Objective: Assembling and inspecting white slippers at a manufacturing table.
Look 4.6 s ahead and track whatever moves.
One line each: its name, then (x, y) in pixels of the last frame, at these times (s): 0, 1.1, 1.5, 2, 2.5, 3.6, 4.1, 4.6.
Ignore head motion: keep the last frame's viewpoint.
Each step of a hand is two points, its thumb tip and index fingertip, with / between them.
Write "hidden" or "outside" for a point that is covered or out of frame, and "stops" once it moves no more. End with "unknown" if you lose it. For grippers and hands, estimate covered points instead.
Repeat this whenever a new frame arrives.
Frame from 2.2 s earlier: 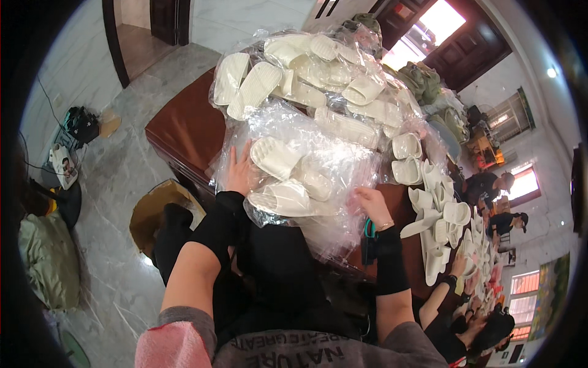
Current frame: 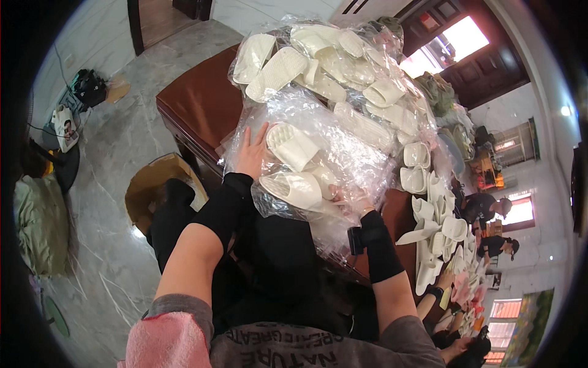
white slipper with massage bumps: (302, 158) (311, 139) (316, 140) (309, 148) (432, 186) (324, 151) (324, 161) (322, 157)
white slipper with massage bumps: (303, 193) (299, 178) (300, 179) (293, 185) (396, 210) (309, 192) stops
clear plastic slipper bag: (305, 179) (296, 159) (295, 155) (290, 164) (295, 161) stops
teal-handled scissors: (373, 226) (373, 226) (373, 226) (373, 226) (373, 226) (373, 226) (372, 224) (388, 227)
left hand: (276, 162)/(277, 136) (259, 139)/(262, 131) (238, 169)/(233, 169) (266, 150)/(268, 126) (269, 151)/(267, 124) (273, 151)/(268, 123) (294, 149)/(300, 135) (313, 169)/(316, 161)
right hand: (328, 189)/(332, 198) (341, 172)/(335, 170) (340, 172)/(333, 174) (337, 175)/(337, 180) (433, 221)/(426, 218) (320, 170)/(318, 160) (373, 227)/(381, 220) (385, 232)/(385, 223)

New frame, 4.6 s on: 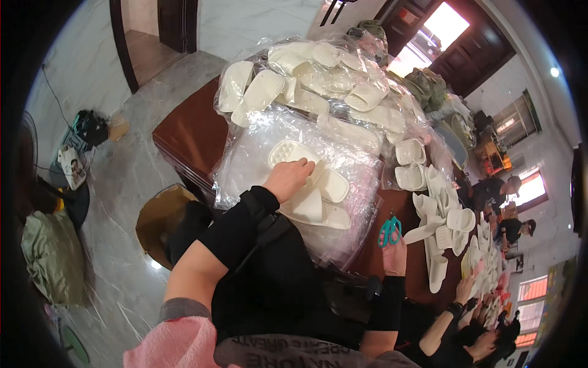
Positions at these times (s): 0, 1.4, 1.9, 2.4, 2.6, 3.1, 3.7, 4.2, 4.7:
white slipper with massage bumps: (313, 168) (305, 170) (303, 171) (304, 171) (303, 171) (302, 171) (302, 171) (305, 170) (304, 177)
white slipper with massage bumps: (312, 210) (312, 210) (312, 210) (312, 210) (312, 210) (312, 210) (311, 206) (342, 213) (318, 187)
teal-handled scissors: (391, 228) (334, 199) (319, 193) (319, 193) (322, 191) (378, 225) (380, 235) stops
left hand: (306, 181)/(308, 173) (306, 163)/(302, 158) (305, 161)/(302, 156) (306, 163)/(303, 159) (306, 160)/(303, 156) (218, 102)/(214, 103) (205, 163)/(206, 151) (285, 165)/(285, 153) (268, 164)/(269, 151)
right hand: (389, 234)/(389, 225) (337, 216)/(342, 192) (325, 208)/(330, 184) (323, 204)/(328, 185) (325, 202)/(331, 183) (379, 227)/(385, 219) (334, 203)/(332, 201) (352, 220)/(353, 215) (332, 200)/(333, 191)

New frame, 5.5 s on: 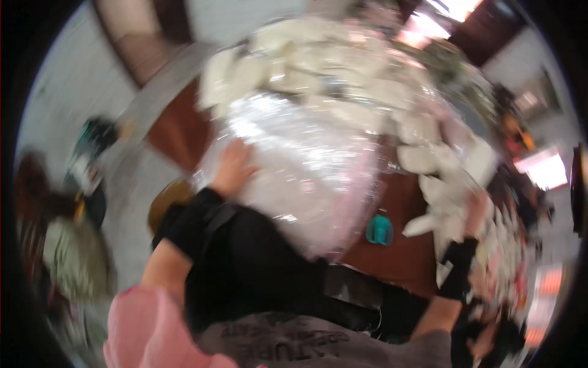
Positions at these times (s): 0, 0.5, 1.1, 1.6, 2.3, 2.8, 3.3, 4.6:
white slipper with notched strap: (415, 129) (415, 129) (415, 129) (415, 129) (415, 129) (431, 124) (383, 59) (284, 160)
white slipper with notched strap: (418, 158) (418, 158) (418, 158) (418, 158) (418, 158) (436, 155) (424, 115) (271, 200)
clear plastic slipper bag: (411, 144) (411, 144) (411, 144) (411, 144) (411, 144) (438, 131) (410, 76) (278, 180)
left hand: (253, 169)/(248, 146) (247, 176)/(243, 151) (246, 169)/(248, 145) (245, 168)/(245, 144) (251, 172)/(249, 147) (255, 172)/(253, 145) (252, 162)/(257, 144) (238, 147)/(241, 142)
right hand: (468, 197)/(471, 189) (333, 238)/(321, 232) outside outside (368, 123)/(385, 115) (458, 119)/(456, 119) (454, 0)/outside (342, 189)/(339, 179)

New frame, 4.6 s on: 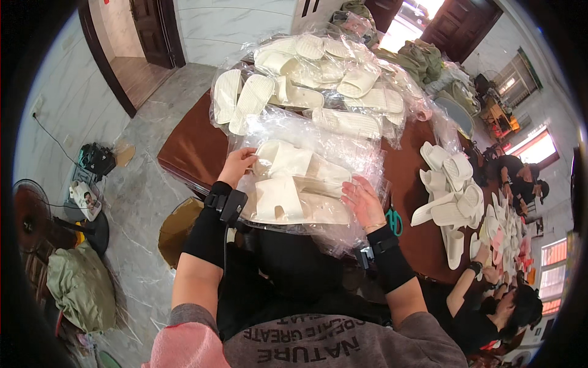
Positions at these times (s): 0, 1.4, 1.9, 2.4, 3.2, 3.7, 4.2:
white slipper with notched strap: (303, 166) (320, 157) (318, 154) (328, 159) (314, 150) stops
white slipper with notched strap: (296, 203) (300, 192) (302, 189) (306, 192) (296, 184) (296, 188) (288, 189)
clear plastic slipper bag: (301, 184) (309, 176) (306, 172) (312, 175) (301, 171) (310, 173) (306, 170)
left hand: (258, 157)/(259, 153) (267, 163)/(269, 150) (269, 163)/(271, 148) (269, 168)/(272, 153) (257, 160)/(260, 148) (268, 146)/(275, 133) (267, 150)/(269, 135)
right hand: (359, 188)/(354, 179) (351, 190)/(355, 199) (312, 179)/(312, 158) (321, 179)/(328, 177) (307, 170)/(305, 154) (300, 173)/(304, 163) (297, 174)/(301, 168)

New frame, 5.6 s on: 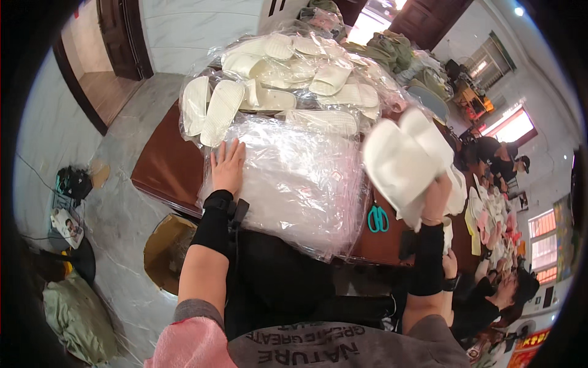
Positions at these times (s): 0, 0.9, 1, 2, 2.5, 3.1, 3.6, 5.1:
teal-handled scissors: (377, 213) (377, 213) (377, 213) (374, 216) (360, 212) (339, 200) (373, 214) (377, 217)
white slipper with notched strap: (432, 156) (310, 167) (311, 169) (311, 169) (311, 169) (311, 169) (311, 169) (301, 211)
white slipper with notched strap: (400, 173) (286, 202) (286, 202) (285, 203) (283, 204) (281, 204) (285, 208) (298, 206)
left hand: (241, 159)/(242, 143) (237, 162)/(239, 144) (236, 162)/(238, 144) (306, 211)/(307, 208) (309, 195)/(307, 196) (308, 196)/(311, 194) (182, 202)/(192, 192) (252, 196)/(245, 181)
right hand: (425, 171)/(425, 170) (329, 195)/(326, 189) (331, 195)/(329, 188) (374, 224)/(381, 215) (354, 217)/(362, 197) (336, 206)/(344, 188) (372, 213)/(378, 204) (332, 230)/(328, 211)

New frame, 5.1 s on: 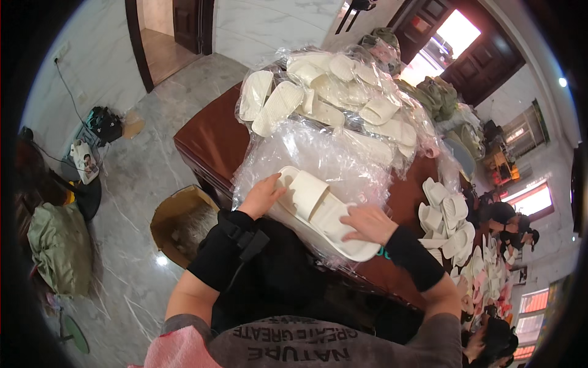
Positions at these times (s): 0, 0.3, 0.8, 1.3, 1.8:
white slipper with notched strap: (323, 216) (316, 210) (417, 203) stops
white slipper with notched strap: (323, 210) (316, 203) (421, 199) stops
left hand: (284, 190)/(280, 176) (262, 181)/(264, 173) (270, 188)/(272, 181) (269, 182)/(271, 176) (231, 115)/(224, 117)
right hand: (346, 240)/(347, 223) (325, 227)/(329, 211) (417, 212)/(425, 206) (315, 217)/(318, 198) (310, 220)/(312, 201)

